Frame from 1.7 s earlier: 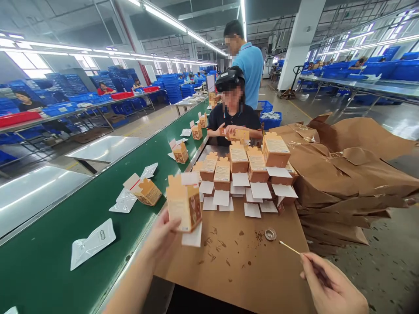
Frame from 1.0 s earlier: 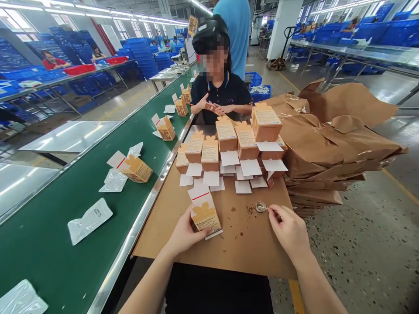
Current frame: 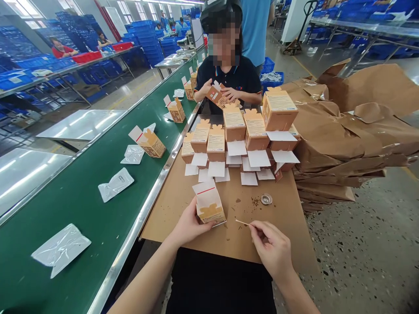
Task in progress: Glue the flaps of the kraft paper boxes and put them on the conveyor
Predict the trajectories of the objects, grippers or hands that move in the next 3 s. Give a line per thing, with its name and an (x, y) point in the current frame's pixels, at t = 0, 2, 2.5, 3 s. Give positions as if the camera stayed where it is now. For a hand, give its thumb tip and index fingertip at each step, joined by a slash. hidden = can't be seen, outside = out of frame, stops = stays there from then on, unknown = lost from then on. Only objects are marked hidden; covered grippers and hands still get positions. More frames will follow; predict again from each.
cotton swab: (244, 223) hidden (281, 209) (274, 202)
kraft paper box: (210, 205) (114, 190) stops
kraft paper box: (188, 148) (182, 146) (167, 143) (208, 200)
left hand: (216, 222)/(211, 200) (182, 137)/(183, 140) (174, 157)/(175, 153) (213, 212)/(205, 198)

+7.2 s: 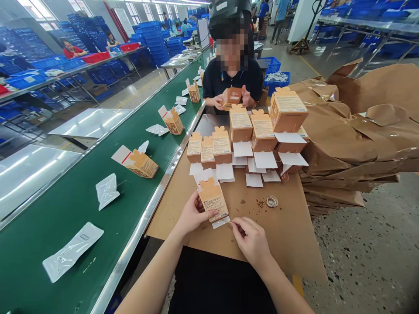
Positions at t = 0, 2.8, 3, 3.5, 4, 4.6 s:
cotton swab: (234, 224) (293, 225) (292, 215) (279, 204) (232, 230) (249, 232)
kraft paper box: (212, 198) (137, 168) stops
kraft paper box: (194, 147) (199, 130) (173, 138) (211, 205) (215, 200) (215, 208)
left hand: (219, 212)/(209, 197) (199, 138)/(192, 126) (180, 158)/(181, 141) (214, 216)/(212, 203) (218, 210)/(214, 198) (221, 225)/(214, 204)
right hand: (236, 221)/(231, 230) (307, 233)/(302, 236) (306, 222)/(299, 228) (287, 205)/(282, 210) (235, 228)/(230, 236) (259, 234)/(255, 241)

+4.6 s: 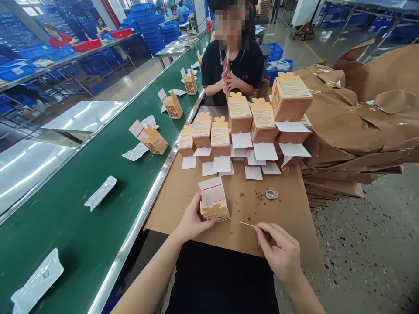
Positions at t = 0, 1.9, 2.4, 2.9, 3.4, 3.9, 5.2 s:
cotton swab: (248, 224) (287, 220) (279, 197) (234, 222) (242, 218) (264, 222) hidden
kraft paper box: (214, 201) (121, 176) stops
kraft paper box: (187, 140) (180, 136) (200, 196) (212, 194) (214, 197) (219, 208) (107, 190)
left hand: (220, 218)/(213, 197) (186, 142)/(182, 141) (203, 209)/(198, 195) (222, 208)/(211, 192) (223, 216)/(215, 196) (221, 222)/(219, 204) (136, 193)/(114, 186)
right hand: (258, 226)/(254, 233) (302, 228)/(298, 231) (288, 199)/(282, 203) (244, 222)/(240, 230) (251, 218)/(247, 226) (277, 226)/(272, 232) unknown

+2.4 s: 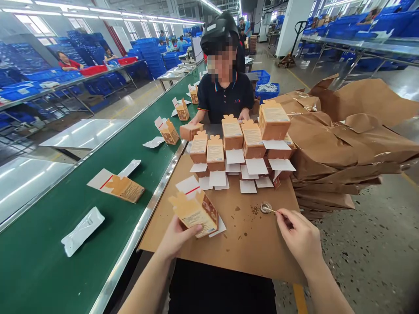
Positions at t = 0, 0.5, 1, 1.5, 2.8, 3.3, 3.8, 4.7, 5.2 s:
cotton swab: (272, 210) (230, 237) (237, 233) (258, 236) hidden hidden hidden (225, 233) (236, 231)
kraft paper box: (196, 212) (207, 209) (208, 212) (215, 223) (93, 210) (160, 130) stops
kraft paper box: hidden (183, 158) (183, 158) (183, 158) (183, 158) (183, 158) (163, 171) (201, 208) (204, 213)
left hand: (199, 225)/(194, 211) (218, 224)/(207, 207) (219, 232)/(211, 211) (217, 239)/(215, 220) (131, 211)/(109, 203) (154, 167)/(152, 164) (167, 174)/(161, 173) (208, 218)/(199, 204) (213, 230)/(205, 209)
right hand: (280, 212)/(275, 217) (240, 237)/(235, 246) (246, 233)/(242, 241) (271, 240)/(266, 246) unknown

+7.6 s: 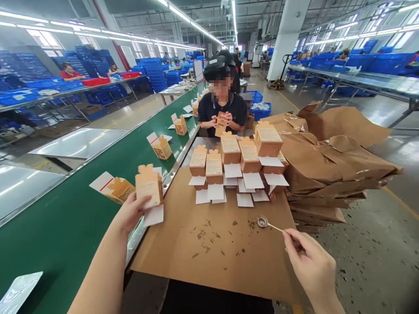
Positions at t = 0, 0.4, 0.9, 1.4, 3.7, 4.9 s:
cotton swab: (275, 228) (268, 224) (219, 247) (239, 251) (281, 245) (219, 247)
kraft paper box: hidden (196, 222) (199, 220) (203, 233) (156, 150) (156, 150)
kraft paper box: (198, 160) (198, 160) (198, 160) (198, 160) (182, 163) (197, 225)
right hand: (287, 233)/(283, 237) (275, 225)/(272, 230) (223, 244)/(218, 256) (250, 253)/(245, 260) (293, 252)/(292, 256) (228, 246)/(223, 255)

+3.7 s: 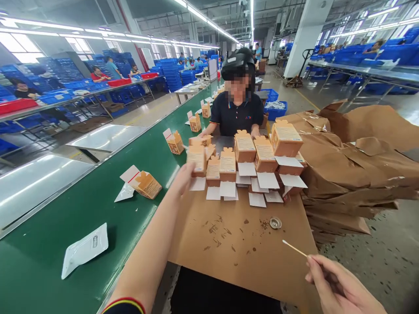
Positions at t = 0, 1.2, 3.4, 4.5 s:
cotton swab: (295, 249) (230, 244) (291, 244) (219, 235)
kraft paper box: (196, 160) (209, 220) (145, 185) (145, 185)
kraft paper box: hidden (208, 155) (188, 165) (203, 213)
left hand: (197, 161)/(198, 165) (216, 237)/(210, 217) (193, 173)/(195, 169) (208, 226)/(204, 206)
right hand: (309, 257)/(307, 262) (239, 244)/(234, 253) (301, 252)/(301, 259) (222, 233)/(217, 241)

